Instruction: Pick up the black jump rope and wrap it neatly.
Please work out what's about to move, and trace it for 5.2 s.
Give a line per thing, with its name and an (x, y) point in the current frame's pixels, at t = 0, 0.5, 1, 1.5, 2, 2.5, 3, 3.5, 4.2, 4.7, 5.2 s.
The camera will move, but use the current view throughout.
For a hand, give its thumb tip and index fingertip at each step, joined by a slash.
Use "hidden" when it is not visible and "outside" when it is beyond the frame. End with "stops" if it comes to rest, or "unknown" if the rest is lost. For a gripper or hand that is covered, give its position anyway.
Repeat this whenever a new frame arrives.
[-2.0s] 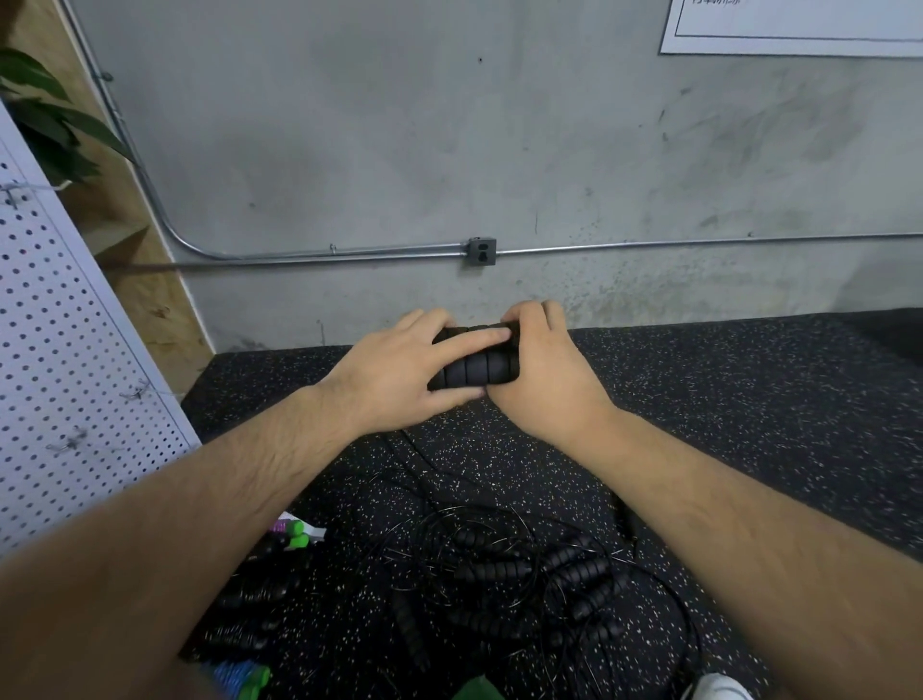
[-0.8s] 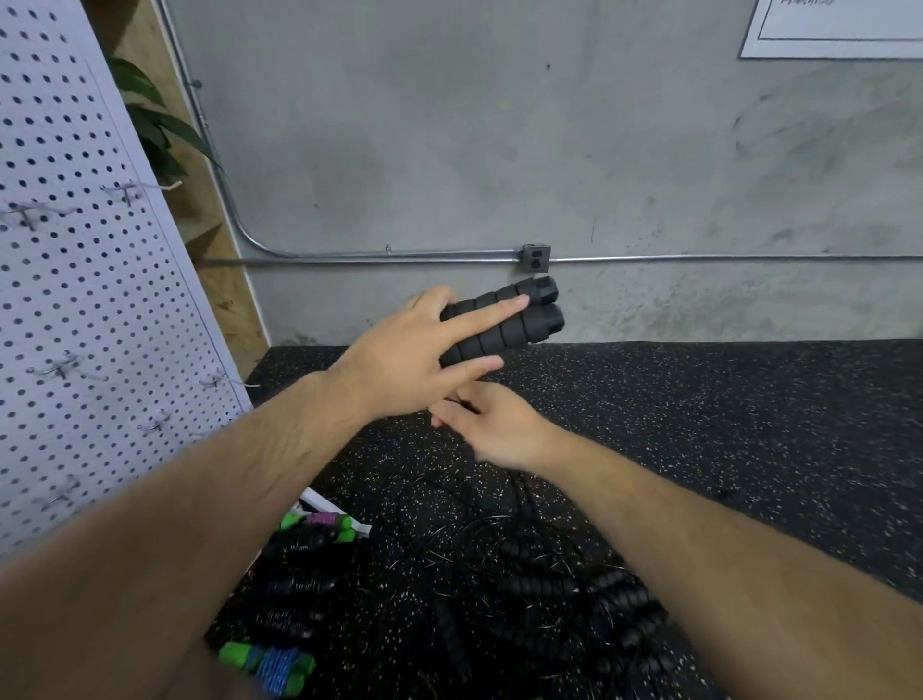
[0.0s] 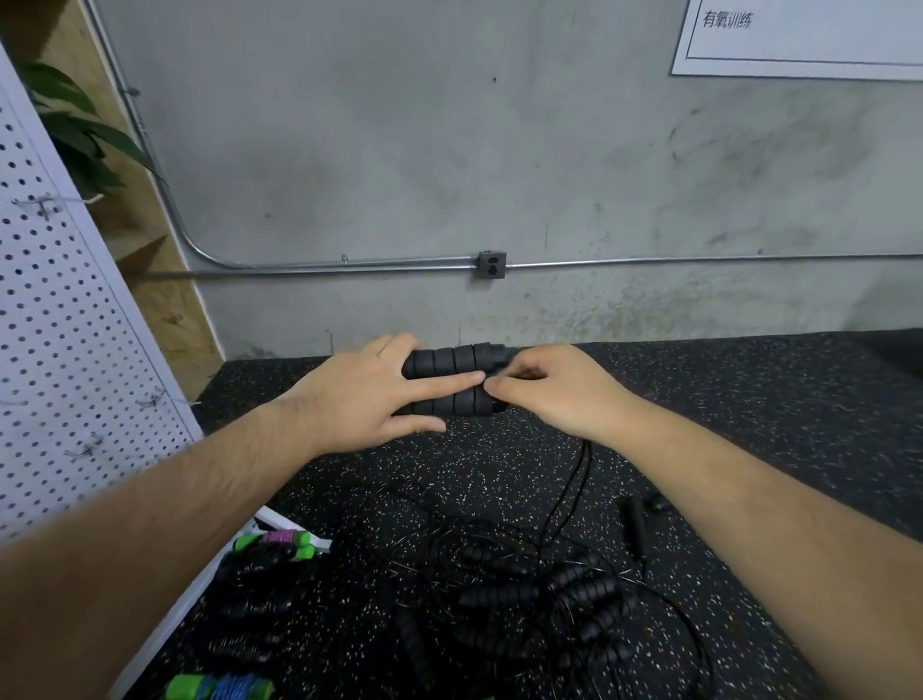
black jump rope with foam handles: (447, 381) (439, 387) (480, 414) (427, 362) (431, 399) (485, 364) (449, 365) (508, 431) (446, 357) (513, 433) (461, 351)
left hand: (446, 426)/(483, 366) (446, 412)/(449, 326) (480, 444)/(476, 378) (435, 390)/(413, 338) (433, 429)/(429, 375) (491, 405)/(473, 338) (451, 392)/(436, 337) (513, 469)/(511, 394) (439, 391)/(444, 322) (499, 470)/(517, 396) (451, 388)/(443, 320)
right hand: (484, 379)/(491, 390) (514, 380)/(519, 388) (515, 351)/(504, 348) (454, 430)/(468, 456) (507, 347)/(504, 360) (501, 382)/(501, 418) (489, 397)/(508, 418) (519, 358)/(525, 365) (473, 409)/(493, 432) (527, 369)/(531, 370) (463, 414)/(460, 439)

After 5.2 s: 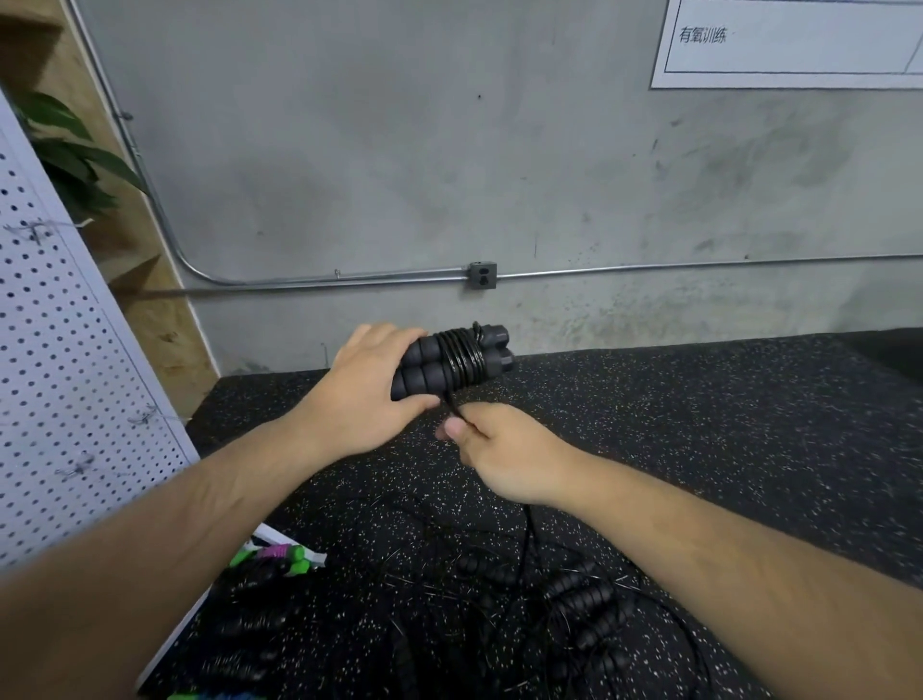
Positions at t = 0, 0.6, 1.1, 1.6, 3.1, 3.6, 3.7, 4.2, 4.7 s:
black jump rope with foam handles: (443, 362) (477, 454) (480, 379) (424, 393) (474, 445) (528, 392) (492, 351) (409, 319) (433, 332)
left hand: (434, 398)/(425, 332) (461, 481)/(478, 423) (462, 425)/(461, 344) (399, 421)/(413, 360) (410, 441)/(460, 404) (482, 438)/(498, 345) (479, 409)/(472, 327) (422, 339)/(396, 271) (434, 344)/(430, 282)
right hand: (444, 423)/(443, 448) (484, 374)/(485, 379) (474, 422)/(472, 451) (433, 461)/(443, 488) (473, 377)/(491, 394) (497, 409)/(495, 427) (472, 402)/(471, 423) (419, 399)/(432, 338) (462, 328)/(454, 266)

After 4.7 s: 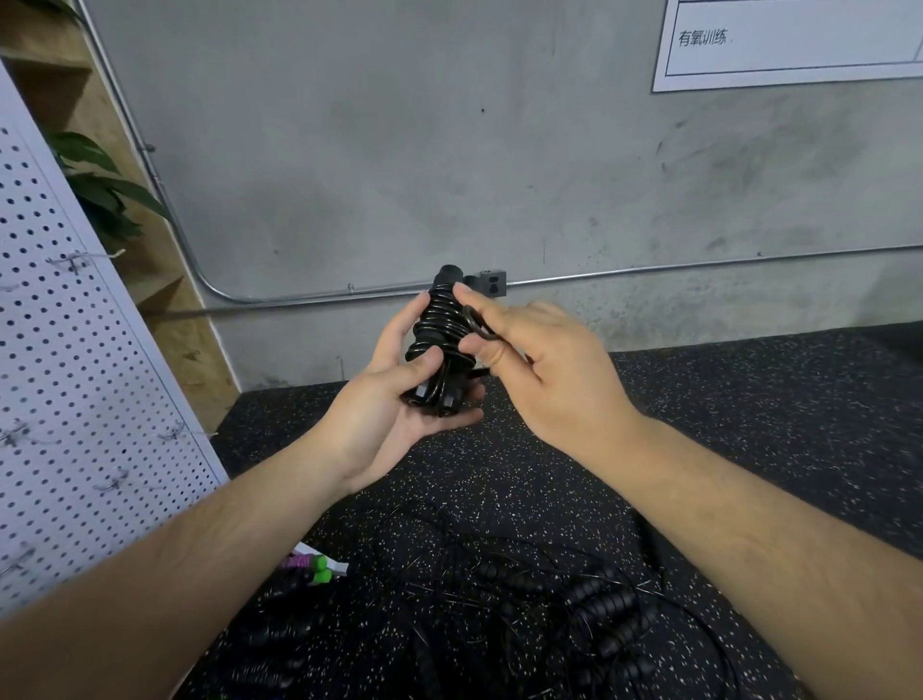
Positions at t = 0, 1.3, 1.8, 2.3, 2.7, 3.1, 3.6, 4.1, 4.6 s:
black jump rope with foam handles: (443, 343) (457, 346) (456, 354) (452, 342) (458, 348) (473, 408) (494, 413) (471, 405) (367, 409)
left hand: (444, 355)/(438, 296) (442, 394)/(462, 305) (446, 412)/(463, 314) (447, 392)/(458, 297) (448, 397)/(463, 298) (460, 397)/(481, 342) (472, 402)/(482, 376) (429, 391)/(441, 367) (355, 427)/(354, 357)
right hand: (470, 339)/(461, 281) (477, 392)/(482, 408) (467, 409)/(465, 419) (477, 396)/(468, 402) (484, 384)/(466, 381) (475, 382)/(475, 378) (498, 364)/(502, 370) (457, 387)/(458, 331) (386, 442)/(365, 368)

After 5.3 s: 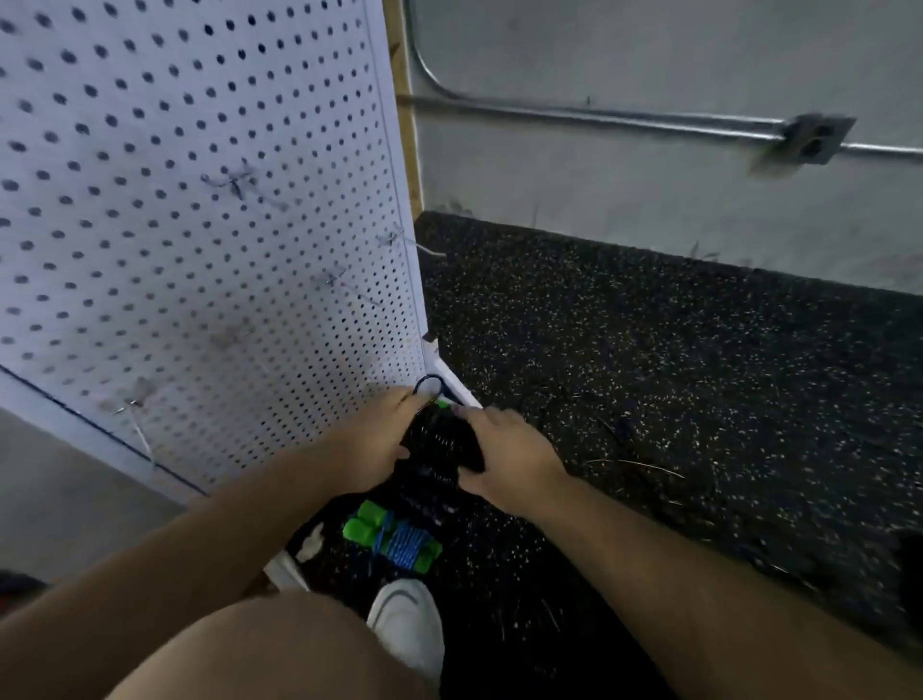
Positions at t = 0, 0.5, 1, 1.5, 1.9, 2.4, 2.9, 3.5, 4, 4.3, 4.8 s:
black jump rope with foam handles: (441, 440) (417, 513) (411, 511) (411, 511) hidden hidden hidden hidden hidden hidden hidden
black jump rope with foam handles: hidden hidden hidden hidden (656, 521) outside outside outside outside outside outside
left hand: (400, 453)/(421, 397) (409, 527)/(413, 479) (555, 532)/(553, 490) (570, 553)/(579, 546) (651, 504)/(646, 505) (905, 361)/(913, 387) outside outside outside outside outside
right hand: (453, 469)/(458, 413) (422, 528)/(424, 493) (555, 526)/(554, 502) (610, 615)/(614, 576) (665, 518)/(665, 539) outside outside outside outside outside outside

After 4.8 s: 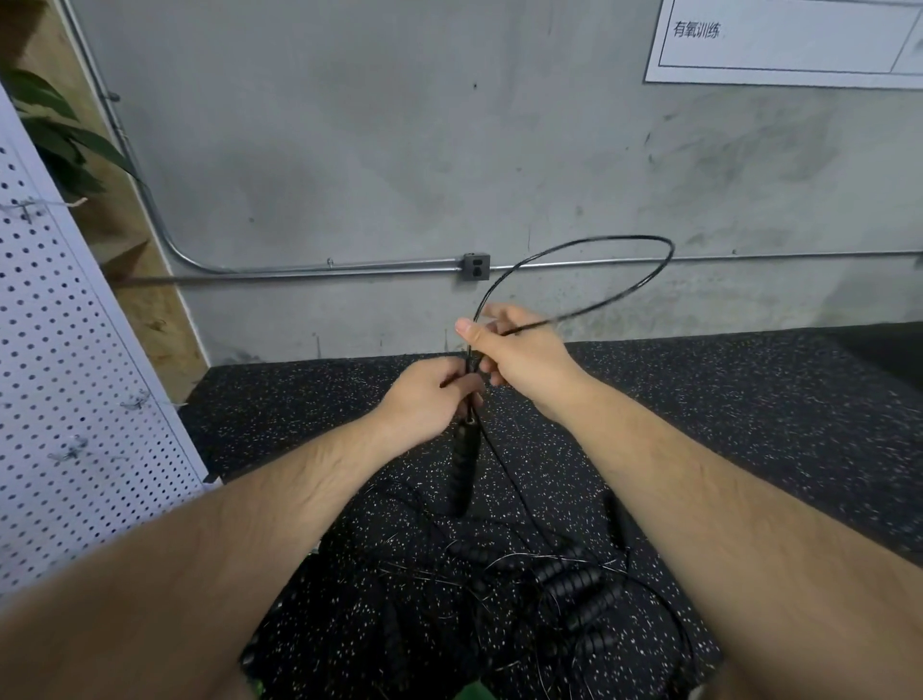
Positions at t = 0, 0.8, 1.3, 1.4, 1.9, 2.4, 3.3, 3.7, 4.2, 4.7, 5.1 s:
black jump rope with foam handles: (473, 393) (478, 369) (466, 375) (455, 377) (452, 399) (469, 388) (463, 387) (463, 385) (458, 380) (445, 416) (429, 428)
left hand: (474, 370)/(479, 385) (431, 438)/(412, 434) (469, 374)/(479, 389) (463, 350)/(477, 365) (406, 258)/(433, 267) (472, 400)/(486, 417) (470, 385)/(480, 394) (457, 314)/(475, 325) (453, 344)/(465, 358) (447, 322)/(466, 347) (445, 351)/(458, 361)
right hand: (458, 330)/(471, 327) (477, 308)/(464, 323) (514, 299)/(534, 314) (512, 331)/(514, 293) (417, 442)/(419, 435) (472, 320)/(466, 348) (485, 319)/(475, 323) (453, 372)/(446, 382) (470, 331)/(460, 322) (447, 333)/(453, 355) (452, 335)/(452, 349)

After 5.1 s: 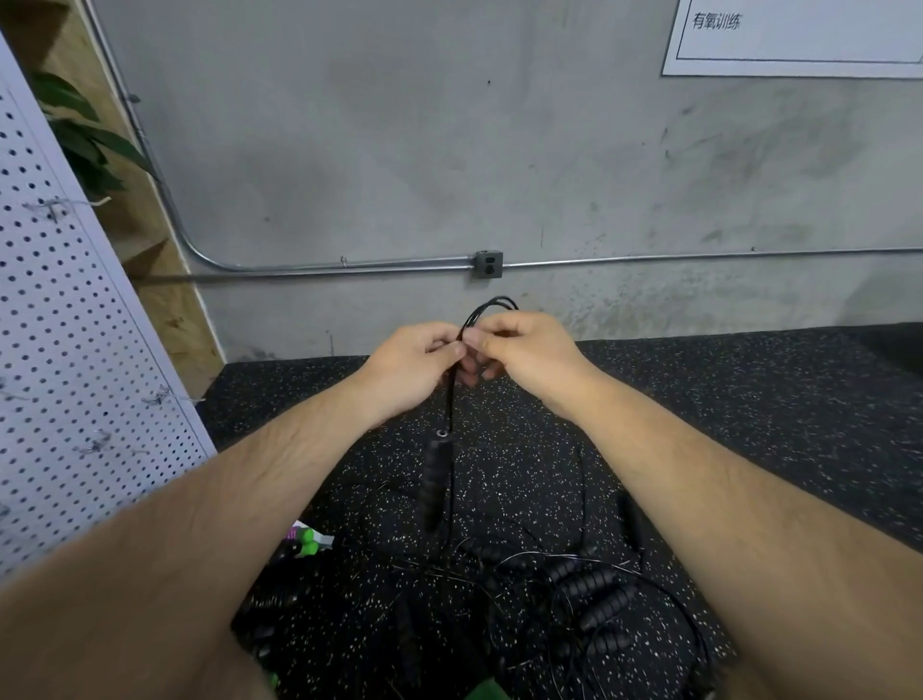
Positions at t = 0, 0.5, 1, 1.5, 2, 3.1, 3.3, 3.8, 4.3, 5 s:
black jump rope with foam handles: (444, 426) (452, 424) (439, 415) (437, 427) (445, 426) (445, 430) (442, 464) (449, 414) (440, 417) (437, 426)
left hand: (460, 349)/(473, 358) (467, 366)/(476, 379) (461, 361)/(473, 377) (466, 362)/(477, 377) (466, 351)/(477, 368) (475, 360)/(483, 376) (474, 361)/(482, 377) (455, 308)/(469, 324) (424, 286)/(440, 300) (413, 280)/(431, 306)
right hand: (468, 333)/(468, 347) (483, 331)/(488, 346) (535, 283)/(533, 305) (489, 327)/(491, 350) (527, 282)/(521, 302) (488, 333)/(489, 356) (507, 309)/(501, 335) (410, 447)/(460, 376) (417, 442)/(449, 415) (411, 447)/(416, 433)

